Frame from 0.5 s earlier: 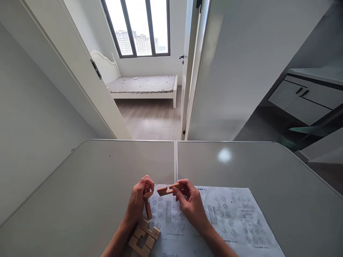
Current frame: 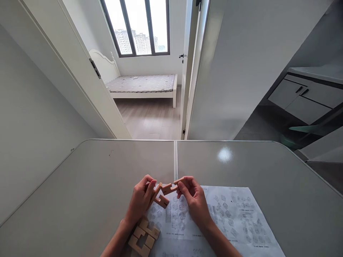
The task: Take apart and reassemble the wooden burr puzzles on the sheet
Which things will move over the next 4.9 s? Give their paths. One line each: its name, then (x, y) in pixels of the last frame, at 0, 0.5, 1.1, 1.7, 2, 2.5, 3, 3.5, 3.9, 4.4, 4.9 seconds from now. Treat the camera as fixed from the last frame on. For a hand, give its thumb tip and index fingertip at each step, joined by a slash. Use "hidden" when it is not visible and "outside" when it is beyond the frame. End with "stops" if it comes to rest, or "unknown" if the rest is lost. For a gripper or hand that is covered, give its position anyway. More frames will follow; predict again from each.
reddish wooden cross puzzle: (158, 198) (158, 203) (156, 217) (154, 217) (152, 219) (153, 210) (160, 202) (162, 195) (161, 194) (164, 189) (165, 187)
reddish notched wooden slat: (170, 188) (166, 193) (160, 203) (153, 211) (150, 216) (151, 205) (158, 199) (162, 192) (162, 191) (162, 186) (163, 184)
left hand: (156, 179)/(153, 190) (157, 183)/(154, 194) (160, 187)/(155, 195) (161, 188)/(157, 195) (162, 190)/(156, 194) (159, 182)/(157, 189) (155, 177)/(160, 186) (159, 181)/(163, 181) (158, 180)/(164, 181) (163, 194)/(164, 176) (169, 207)/(162, 173)
right hand: (179, 182)/(178, 184) (176, 189)/(173, 185) (170, 196)/(169, 198) (165, 206)/(164, 207) (160, 214)/(162, 213) (163, 203)/(164, 203) (169, 194)/(169, 196) (171, 189)/(171, 190) (170, 188)/(170, 190) (173, 183)/(173, 186) (174, 182)/(174, 185)

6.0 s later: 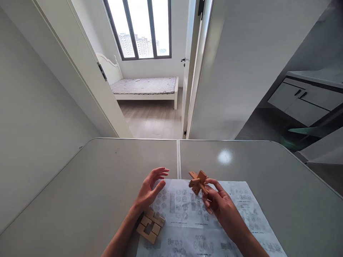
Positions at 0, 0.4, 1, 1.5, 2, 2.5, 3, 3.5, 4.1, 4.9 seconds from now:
reddish wooden cross puzzle: (198, 183) (248, 191) (244, 188) (241, 189) (241, 191) stops
pale notched wooden bar: (155, 218) (155, 218) (153, 213) (180, 200) (195, 198) (191, 200) (185, 198) (177, 189) (177, 183) (178, 189)
pale notched wooden bar: (151, 226) (151, 226) (149, 222) (179, 208) (195, 205) (194, 207) (204, 208) (200, 182) (181, 185) (180, 200)
pale notched wooden bar: (146, 234) (147, 233) (147, 232) (178, 218) (196, 214) stops
left hand: (165, 180)/(167, 170) (162, 220)/(163, 199) (146, 233)/(148, 211) (178, 220)/(177, 197) (195, 218)/(194, 198) (184, 203)/(186, 202) (179, 197)/(179, 198) (173, 191)/(172, 185) (173, 191)/(171, 186) (176, 194)/(173, 189)
right hand: (207, 186)/(205, 184) (255, 197)/(250, 198) (249, 192)/(244, 194) (245, 195)/(240, 196) (219, 215)/(212, 213) (203, 224)/(197, 216) (207, 214)/(206, 212) (203, 181)/(199, 181) (187, 187)/(185, 183) (186, 202)/(185, 195)

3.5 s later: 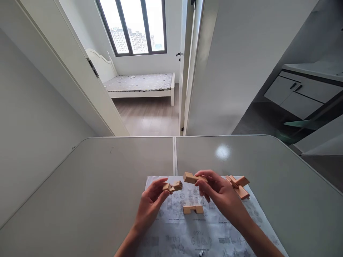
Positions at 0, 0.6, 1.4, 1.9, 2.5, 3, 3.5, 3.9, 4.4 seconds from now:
pale notched wooden bar: (173, 187) (172, 181) (173, 188) (171, 187) (172, 190) (179, 203) (183, 209) (185, 211) (187, 213)
pale notched wooden bar: (195, 179) (175, 184) (175, 198) (173, 192) (183, 179) (176, 200) (178, 204) (179, 204) (181, 205)
left hand: (168, 189)/(168, 184) (168, 189)/(166, 185) (171, 193)/(169, 188) (165, 186)/(168, 188) (164, 185)/(167, 192) (172, 192)/(179, 196) (177, 196)/(183, 198) (180, 201)/(183, 194) (179, 201)/(181, 196)
right hand: (198, 179)/(194, 179) (182, 185)/(180, 181) (181, 200)/(180, 194) (179, 197)/(177, 191) (187, 182)/(187, 177) (180, 199)/(179, 196) (180, 202)/(178, 200) (180, 200)/(181, 201) (178, 199)/(181, 205)

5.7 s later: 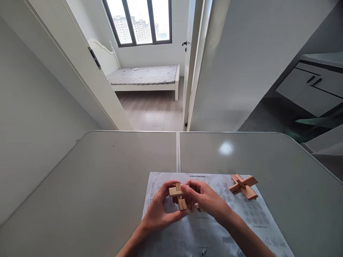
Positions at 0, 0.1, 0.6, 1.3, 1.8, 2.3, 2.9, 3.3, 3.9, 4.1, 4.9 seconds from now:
pale notched wooden bar: (181, 198) (180, 197) (175, 190) (175, 190) (174, 188) (175, 188) (176, 189) (180, 193) (179, 190) (179, 190) (179, 200)
pale notched wooden bar: (177, 191) (176, 190) (174, 184) (174, 184) (172, 182) (173, 182) (174, 183) (177, 188) (177, 188) (177, 188) hidden
pale notched wooden bar: (197, 208) (197, 208) (194, 205) (192, 186) (190, 190) (185, 189) (184, 189) (183, 191) (182, 191) (181, 191) hidden
left hand: (185, 212)/(180, 185) (184, 208)/(179, 184) (182, 199)/(175, 179) (181, 198)/(175, 179) (180, 197)/(172, 177) (181, 196)/(173, 176) (182, 198)/(174, 178) (185, 202)/(179, 180) (183, 203)/(179, 182) (183, 203)/(179, 181) (182, 214)/(180, 184)
right hand: (181, 183)/(182, 195) (182, 184)/(183, 196) (205, 207)/(205, 209) (196, 176)/(194, 180) (187, 179)/(184, 183) (186, 177)/(178, 187) (182, 188)/(173, 185) (181, 193)/(172, 189) (179, 195)/(171, 193) (177, 196)/(170, 195) (181, 191)/(190, 212)

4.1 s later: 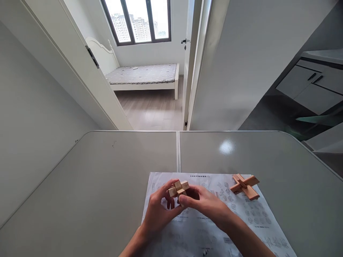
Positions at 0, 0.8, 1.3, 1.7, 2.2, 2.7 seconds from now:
pale notched wooden bar: (179, 191) (179, 201) (181, 180) (215, 169) (222, 168) (224, 169)
left hand: (184, 204)/(179, 182) (182, 215)/(180, 185) (176, 193)/(171, 172) (171, 184)/(170, 177) (171, 184)/(171, 180) (171, 184)/(170, 183)
right hand: (178, 197)/(170, 196) (181, 192)/(191, 213) (187, 176)/(190, 195) (212, 169)/(210, 175) (219, 168)/(217, 172) (208, 169)/(208, 180)

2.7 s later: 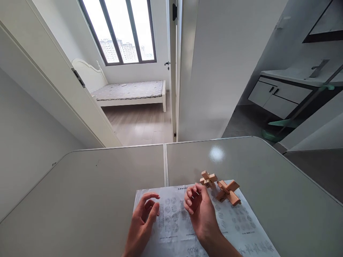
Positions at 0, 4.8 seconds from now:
left hand: (159, 202)/(158, 201) (156, 214)/(143, 226)
right hand: (194, 181)/(196, 193) (171, 204)/(185, 216)

